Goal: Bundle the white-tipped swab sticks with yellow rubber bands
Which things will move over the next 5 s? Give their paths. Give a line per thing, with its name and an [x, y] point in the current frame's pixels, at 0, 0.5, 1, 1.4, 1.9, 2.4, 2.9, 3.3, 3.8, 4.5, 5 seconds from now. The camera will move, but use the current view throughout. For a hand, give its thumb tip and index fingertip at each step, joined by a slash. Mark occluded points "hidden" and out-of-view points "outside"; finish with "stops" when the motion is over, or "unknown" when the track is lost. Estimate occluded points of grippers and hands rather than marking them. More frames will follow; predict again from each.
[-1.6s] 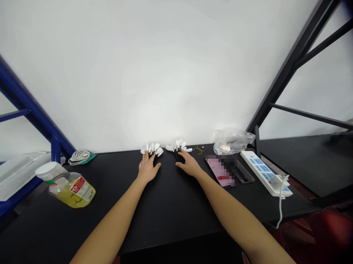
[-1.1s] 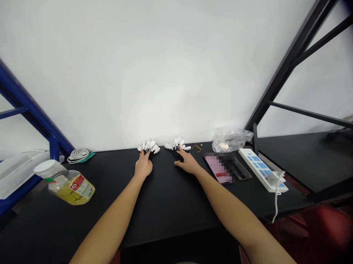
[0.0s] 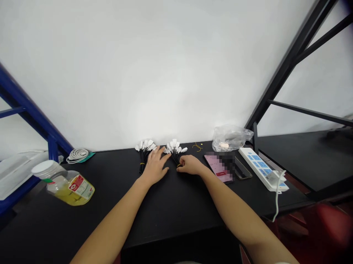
bunch of white-tipped black swab sticks: [176, 153] [165, 166] [168, 175] [168, 177] [166, 184] [159, 158] [171, 168] [172, 165] [166, 161] [168, 156] [168, 156]
yellow rubber band: [179, 166] [161, 151] [170, 157] [172, 161] [192, 145] [188, 156] [186, 153] stops
left hand: [166, 165]/[170, 155] [165, 155]/[166, 150] [174, 160]/[174, 164] [176, 163]/[175, 168] [178, 172]/[174, 177] [163, 154]/[163, 154] [176, 176]/[177, 177] [173, 176]/[181, 177] [168, 167]/[171, 168] [156, 163]/[163, 153] [143, 156]/[143, 155]
right hand: [178, 170]/[181, 167] [173, 157]/[174, 161] [174, 159]/[171, 159] [176, 161]/[176, 163] [191, 149]/[192, 151] [192, 156]/[192, 158] [193, 156]/[195, 156] [190, 152]/[190, 151] [186, 156]/[189, 156] [184, 157]/[186, 156] [184, 154]/[186, 155]

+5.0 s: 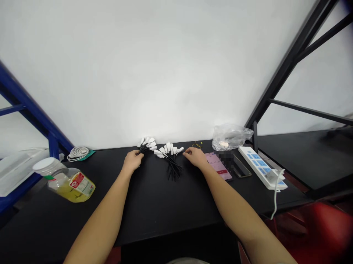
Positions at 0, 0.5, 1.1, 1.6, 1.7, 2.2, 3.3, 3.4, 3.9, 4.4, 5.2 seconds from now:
bunch of white-tipped black swab sticks: [144, 148] [184, 150] [184, 151] [185, 149] [184, 149] [189, 149] [187, 149] [190, 149] [198, 147] [200, 147] hidden
left hand: [143, 155]/[143, 154] [175, 162]/[177, 152] [176, 166]/[175, 172] [178, 165]/[177, 169] [178, 164]/[178, 166] [174, 162]/[180, 160] [179, 172]/[176, 175] [178, 172]/[176, 175] [173, 168]/[172, 171] [171, 167]/[169, 170] [169, 165]/[168, 167]
right hand: [184, 153]/[186, 154] [172, 157]/[169, 156] [178, 148]/[182, 155] [180, 147]/[182, 152] [178, 148]/[181, 155] [182, 144]/[185, 152] [184, 144]/[186, 151] [187, 142]/[189, 150] [194, 140]/[195, 147] [197, 138]/[198, 146] unknown

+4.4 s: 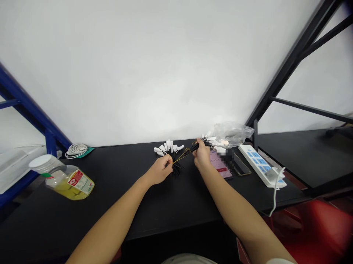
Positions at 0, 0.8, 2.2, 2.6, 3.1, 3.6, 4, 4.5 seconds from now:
bunch of white-tipped black swab sticks: [202, 145] hidden [186, 149] [186, 150] [184, 152] [195, 148] [203, 144] [190, 147]
yellow rubber band: [180, 158] [175, 158] [181, 169] [181, 165] [181, 170] [184, 170] stops
left hand: [171, 165]/[170, 167] [170, 162]/[169, 165] [181, 168]/[177, 169] [180, 164]/[179, 166] [178, 170]/[177, 171] [179, 172]/[179, 173] [183, 169]/[187, 168] [176, 158]/[176, 157]

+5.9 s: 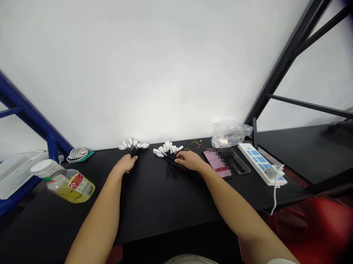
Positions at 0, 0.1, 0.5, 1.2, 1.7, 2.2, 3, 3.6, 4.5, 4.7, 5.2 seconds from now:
bunch of white-tipped black swab sticks: [132, 151] [132, 152] [129, 156] [127, 158] stops
small bunch of white-tipped black swab sticks: hidden hidden hidden hidden [157, 151] [153, 154] [156, 150] [169, 161] [173, 166] stops
left hand: [138, 156]/[133, 160] [136, 161]/[130, 164] [135, 160]/[124, 162] [166, 158]/[169, 150] [156, 152]/[159, 150] [157, 149]/[158, 151] [159, 152]/[162, 148] [173, 165]/[166, 171] [157, 157]/[159, 157] [158, 154]/[157, 156] [174, 173]/[169, 168]
right hand: [176, 160]/[177, 158] [176, 161]/[176, 159] [178, 159]/[176, 161] [175, 156]/[177, 160] [172, 160]/[172, 158] [182, 160]/[183, 160] [178, 150]/[174, 148] [170, 158]/[170, 157] [169, 164]/[172, 165] stops

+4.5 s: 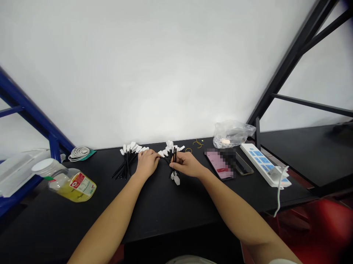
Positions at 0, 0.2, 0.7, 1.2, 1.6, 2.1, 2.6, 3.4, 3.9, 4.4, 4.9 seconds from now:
small bunch of white-tipped black swab sticks: [175, 166] [174, 164] [173, 166] [172, 169] [175, 162] [176, 163] [174, 163] [171, 165] [170, 167] [170, 167] [163, 164]
left hand: [158, 157]/[160, 157] [159, 154]/[158, 156] [175, 173]/[171, 168] [178, 174]/[175, 180] [178, 176]/[177, 173] [162, 164]/[167, 163] [158, 154]/[160, 153] [167, 169]/[168, 169] [168, 167]/[167, 166] [173, 179]/[177, 174] [171, 161]/[172, 164]
right hand: [170, 164]/[174, 165] [171, 161]/[176, 163] [170, 164]/[177, 165] [169, 169]/[172, 167] [172, 159]/[174, 163] [172, 158]/[174, 161] [170, 160]/[174, 162] [168, 164]/[165, 163] [165, 171]/[167, 172] [166, 166]/[168, 169] [169, 163]/[168, 157]

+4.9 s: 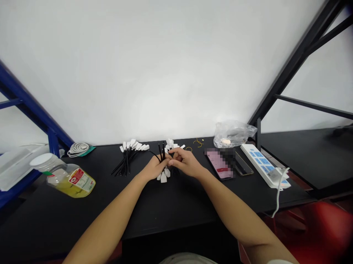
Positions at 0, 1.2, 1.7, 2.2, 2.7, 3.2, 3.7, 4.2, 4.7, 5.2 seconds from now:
small bunch of white-tipped black swab sticks: [163, 163] [157, 157] [158, 157] [155, 158] [156, 157] [164, 157] [172, 164] [176, 164] [155, 155] [155, 155]
left hand: [171, 160]/[172, 162] [165, 152]/[166, 153] [164, 152]/[165, 154] [160, 149]/[162, 148] [161, 150]/[162, 146] [171, 156]/[173, 155] [177, 165]/[178, 164] [181, 172]/[182, 168] [164, 151]/[165, 154] [161, 147]/[164, 152]
right hand: [169, 162]/[169, 155] [186, 146]/[181, 145] [172, 158]/[169, 149] [174, 166]/[175, 165] [181, 147]/[181, 148] [176, 156]/[173, 154] [163, 172]/[167, 157] [172, 159]/[174, 160] [178, 155]/[180, 152] [181, 156]/[185, 158]

